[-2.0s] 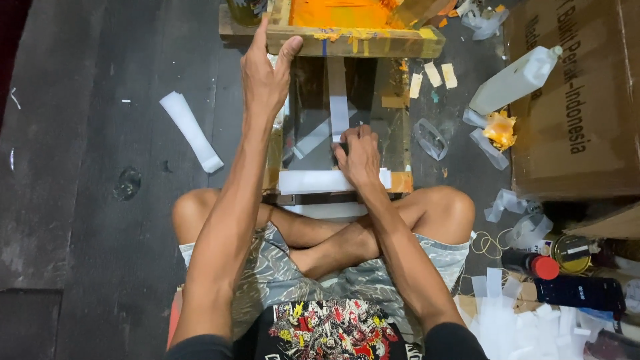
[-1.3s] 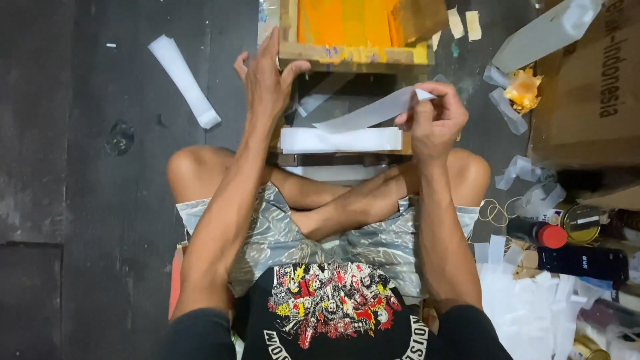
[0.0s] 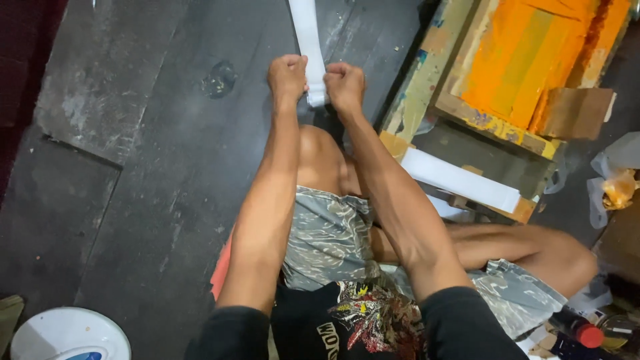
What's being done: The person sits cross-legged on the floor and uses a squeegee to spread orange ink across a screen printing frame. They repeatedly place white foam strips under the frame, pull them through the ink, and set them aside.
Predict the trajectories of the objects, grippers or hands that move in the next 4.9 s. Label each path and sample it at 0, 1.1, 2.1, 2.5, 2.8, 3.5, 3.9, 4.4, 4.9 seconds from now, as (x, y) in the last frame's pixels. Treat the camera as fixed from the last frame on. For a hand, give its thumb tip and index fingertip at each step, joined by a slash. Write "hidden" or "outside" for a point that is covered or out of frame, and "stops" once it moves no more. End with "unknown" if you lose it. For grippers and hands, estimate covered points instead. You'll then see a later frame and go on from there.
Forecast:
wooden screen printing frame with orange ink: (530, 62) (530, 62) (530, 62) (530, 62) (498, 94) (606, 32) (623, 20) (629, 16) (638, 13)
white foam strip: (308, 45) (323, 59) stops
white foam strip: hidden hidden (471, 177) (486, 162) (496, 172) (504, 104) (511, 96) (509, 92) (509, 87)
left hand: (305, 57)/(306, 63) (379, 78)/(387, 66) (454, 157)/(451, 159) (443, 118)/(439, 105) (424, 106)/(431, 98) (550, 28)/(535, 7) (569, 11)/outside (571, 5)/outside (582, 2)/outside
right hand: (329, 76)/(327, 71) (423, 112)/(414, 103) (486, 184)/(488, 186) (546, 193)/(546, 181) (557, 206)/(538, 191) (504, 162)/(497, 153) (465, 147)/(475, 130) stops

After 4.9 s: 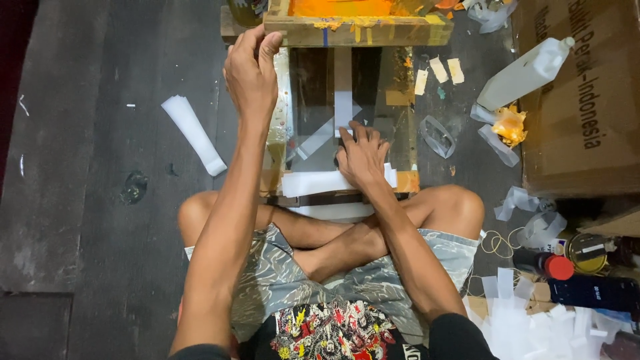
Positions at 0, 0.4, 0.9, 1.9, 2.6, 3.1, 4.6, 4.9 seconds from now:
wooden screen printing frame with orange ink: (355, 15) (355, 15) (356, 19) (353, 25) (353, 41) (348, 68) (333, 54) (333, 54)
wooden squeegee: (391, 102) (391, 102) (391, 102) (391, 102) (391, 102) (391, 102) (352, 53) (343, 50)
left hand: (276, 34)/(273, 27) (275, 35)/(272, 27) (275, 36)/(272, 29) (276, 46)/(271, 37) (280, 63)/(273, 51) (289, 124)/(280, 113) (297, 82)/(284, 74) (298, 82)/(284, 74)
right hand: (342, 151)/(341, 130) (344, 152)/(341, 132) (340, 152)/(341, 132) (347, 154)/(347, 137) (355, 155)/(348, 148) (356, 157)/(347, 151) (352, 43)/(357, 31) (346, 58)/(337, 44)

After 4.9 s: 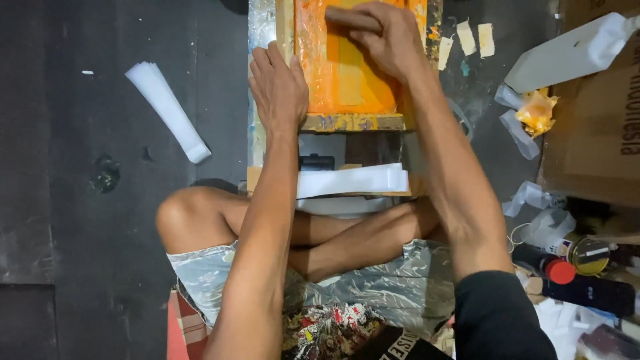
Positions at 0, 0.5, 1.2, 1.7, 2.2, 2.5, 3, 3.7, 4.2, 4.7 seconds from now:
wooden squeegee: (353, 20) (351, 127) (352, 65) (358, 98) (346, 32) (346, 121) (357, 41) (354, 121) (364, 104) (346, 22)
right hand: (355, 31)/(345, 12) (360, 118)/(350, 102) (351, 70)/(346, 51) (359, 91)/(352, 73) (353, 40)/(344, 23) (359, 113)/(350, 95) (367, 48)/(355, 30) (361, 112)/(354, 98) (362, 94)/(359, 80) (351, 32)/(349, 19)

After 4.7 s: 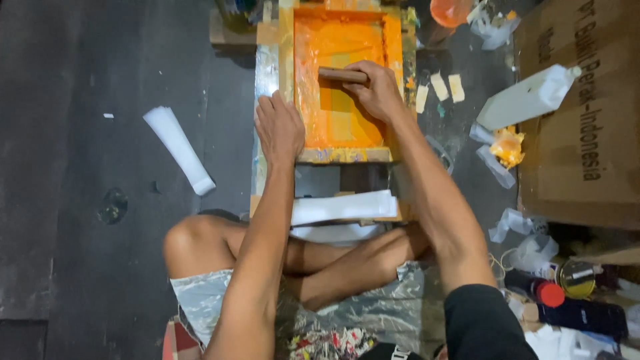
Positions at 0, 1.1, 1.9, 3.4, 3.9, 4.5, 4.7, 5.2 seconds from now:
wooden squeegee: (343, 75) (344, 61) (349, 127) (340, 64) (350, 149) (341, 62) (342, 89) (348, 143)
right hand: (345, 83)/(343, 73) (349, 68)/(343, 57) (353, 130)/(348, 120) (351, 72)/(345, 58) (368, 154)/(350, 139) (350, 70)/(339, 56) (351, 94)/(340, 84) (362, 143)/(346, 133)

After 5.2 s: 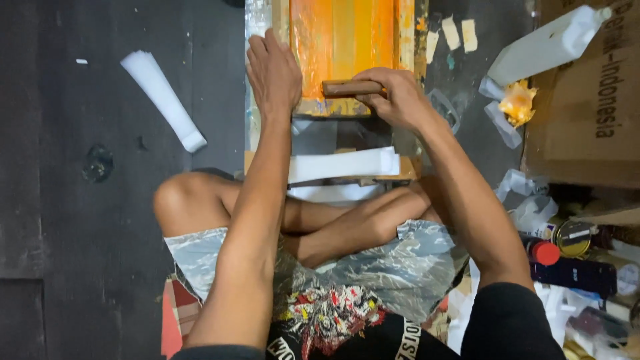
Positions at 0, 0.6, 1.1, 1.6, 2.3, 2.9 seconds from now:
wooden screen printing frame with orange ink: (343, 48) (343, 48) (343, 48) (356, 44) (366, 39) outside
wooden squeegee: (352, 88) (344, 14) (359, 81) (401, 63) (400, 67) hidden
left hand: (282, 43)/(272, 32) (282, 44)/(272, 36) (281, 44)/(270, 29) (278, 45)/(271, 31) (291, 113)/(276, 88) outside
right hand: (367, 89)/(350, 76) (354, 25)/(343, 11) (373, 90)/(366, 72) (406, 75)/(414, 71) (414, 96)/(425, 81) (361, 124)/(356, 117)

